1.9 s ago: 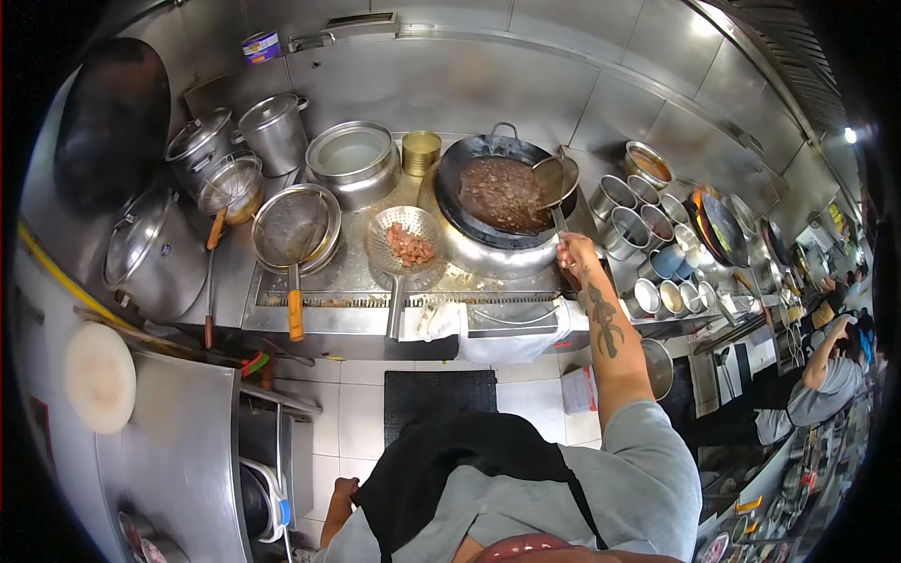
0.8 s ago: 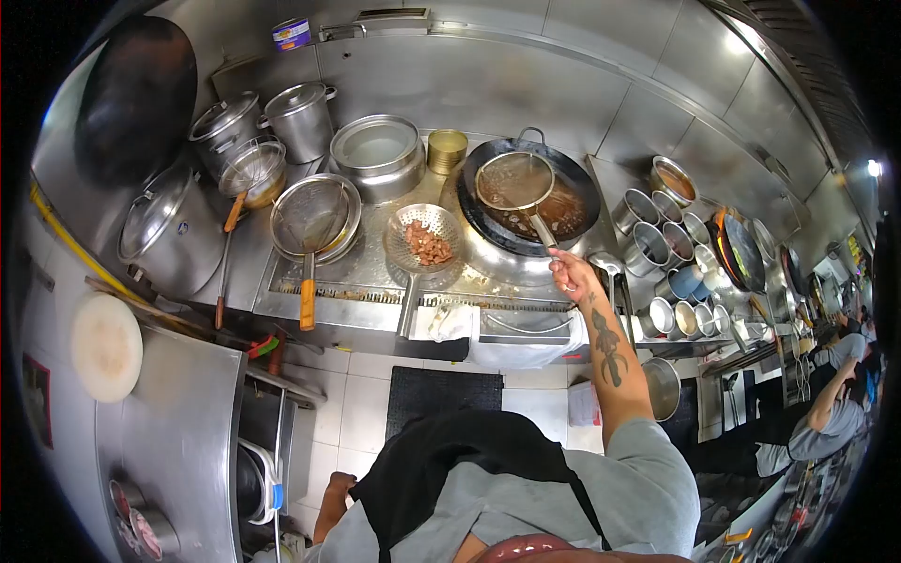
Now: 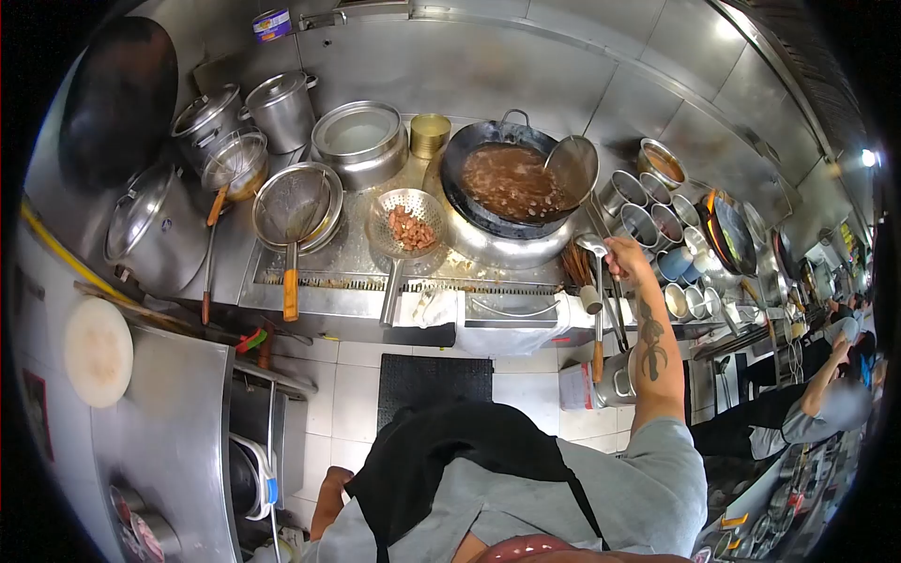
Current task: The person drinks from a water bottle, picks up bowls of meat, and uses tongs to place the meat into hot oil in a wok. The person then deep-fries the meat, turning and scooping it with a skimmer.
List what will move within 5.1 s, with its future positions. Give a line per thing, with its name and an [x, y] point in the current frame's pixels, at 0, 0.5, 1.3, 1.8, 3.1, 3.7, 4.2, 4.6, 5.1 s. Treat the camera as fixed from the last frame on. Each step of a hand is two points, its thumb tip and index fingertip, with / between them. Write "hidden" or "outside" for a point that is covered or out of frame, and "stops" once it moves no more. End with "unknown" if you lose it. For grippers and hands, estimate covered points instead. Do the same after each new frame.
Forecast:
fine mesh skimmer with wire handle: [570, 172] [539, 188] [472, 120] [400, 126] [302, 203] stops
long metal tongs: [615, 303] [615, 303] [615, 303] [615, 303] [615, 303] [615, 303] [615, 303] [614, 292] [661, 405]
left hand: [354, 473]/[353, 478] [351, 469]/[352, 473] [327, 467]/[324, 470] [330, 486]/[327, 489] [471, 392]/[467, 377] [558, 363]/[561, 354] [529, 398]/[526, 385] [451, 394]/[445, 387] [493, 406]/[496, 402]
right hand: [610, 241]/[605, 244] [603, 250]/[596, 252] [502, 190]/[495, 190] [412, 198]/[411, 199] [557, 431]/[556, 437] [534, 539]/[530, 543] [618, 429]/[621, 424] [614, 327]/[619, 328] [640, 438]/[639, 428]

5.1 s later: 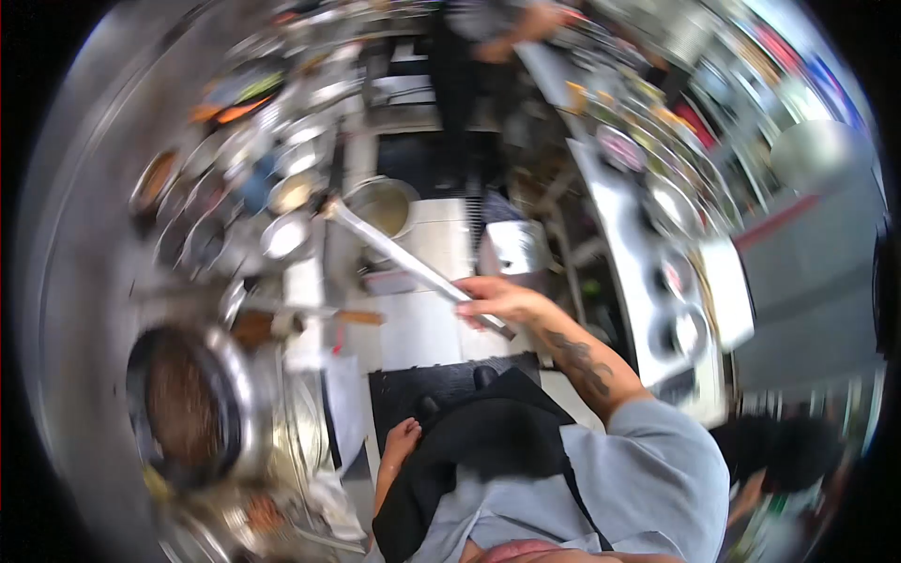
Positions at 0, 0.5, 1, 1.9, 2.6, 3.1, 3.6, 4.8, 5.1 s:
long metal tongs: [415, 266] [648, 294] [715, 383] [705, 384] [696, 348] [647, 338] [420, 431] [218, 425] [180, 410]
small steel bowl: [677, 274] [677, 274] [677, 274] [676, 275] [650, 304] [566, 329] [334, 463] [235, 506] [235, 503]
left hand: [419, 427]/[414, 419] [522, 385]/[519, 373] [662, 281]/[651, 274] [661, 274]/[658, 274] [622, 319]/[619, 320] [536, 358]/[533, 361] [346, 469]/[347, 471] [263, 503]/[270, 509] [255, 500]/[261, 505]
right hand: [458, 308]/[444, 297] [650, 352]/[647, 338] [702, 414]/[703, 408] [689, 430]/[696, 424] [711, 387]/[715, 373] [687, 365]/[684, 347] [526, 440]/[503, 419] [230, 389]/[212, 396] [198, 375]/[179, 381]

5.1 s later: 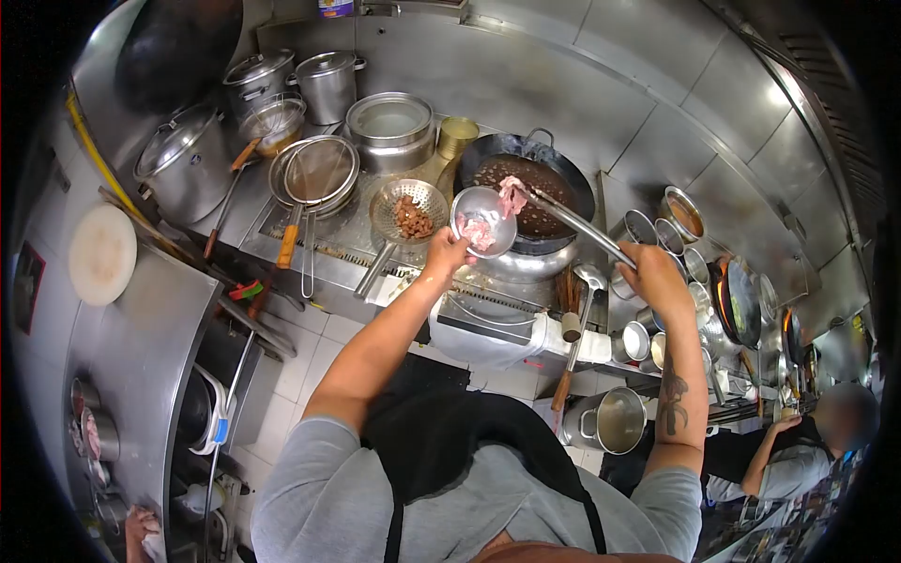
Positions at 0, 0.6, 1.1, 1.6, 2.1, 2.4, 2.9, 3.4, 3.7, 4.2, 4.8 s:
long metal tongs: [580, 225] [591, 236] [574, 217] [529, 211] [533, 222] [561, 209] [576, 256] [562, 230] [527, 230] [573, 238] [548, 231]
small steel bowl: [483, 222] [471, 219] [443, 198] [447, 186] [457, 187] [453, 196] [450, 198] [451, 197] [467, 192] [458, 198] [481, 185]
left hand: [468, 238]/[462, 241] [457, 234]/[450, 238] [441, 224]/[434, 228] [450, 217]/[444, 220] [460, 218]/[453, 221] [457, 220]/[451, 222] [451, 224]/[445, 227] [449, 223]/[442, 226] [464, 221]/[457, 223] [459, 223]/[451, 223] [478, 211]/[469, 213]
right hand: [623, 268]/[622, 249] [609, 265]/[614, 261] [602, 260]/[606, 246] [582, 248]/[578, 227] [583, 257]/[580, 237] [600, 249]/[601, 229] [592, 290]/[601, 280] [588, 279]/[598, 258] [570, 268]/[571, 250] [601, 276]/[606, 262] [575, 272]/[584, 252]

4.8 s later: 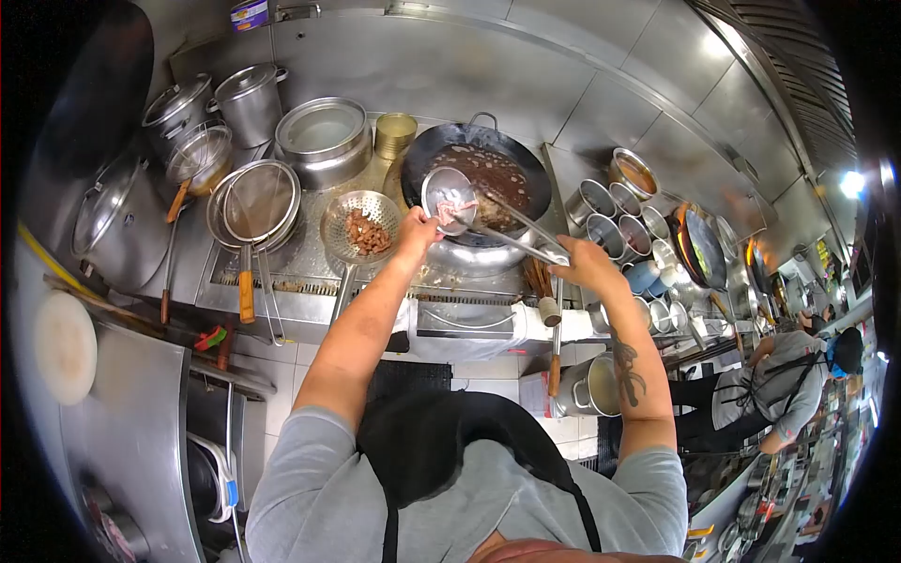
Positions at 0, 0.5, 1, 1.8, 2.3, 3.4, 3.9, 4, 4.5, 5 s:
long metal tongs: [521, 232] [522, 227] [551, 233] [594, 296] [594, 301] hidden hidden hidden [572, 319] [572, 319]
small steel bowl: [449, 201] [448, 200] [444, 198] [427, 242] [457, 293] outside outside outside outside hidden
left hand: [439, 218]/[431, 222] [438, 215]/[431, 219] [432, 216]/[426, 219] [395, 263]/[389, 270] [417, 314]/[411, 317] outside outside [510, 526]/[506, 522] [355, 325]/[339, 293] [355, 290]/[351, 294]
right hand: [556, 270]/[561, 247] [564, 261]/[564, 255] [575, 269]/[583, 259] [585, 330]/[593, 327] [575, 337]/[587, 331] [365, 560]/[358, 560] outside outside outside [437, 554]/[430, 556]

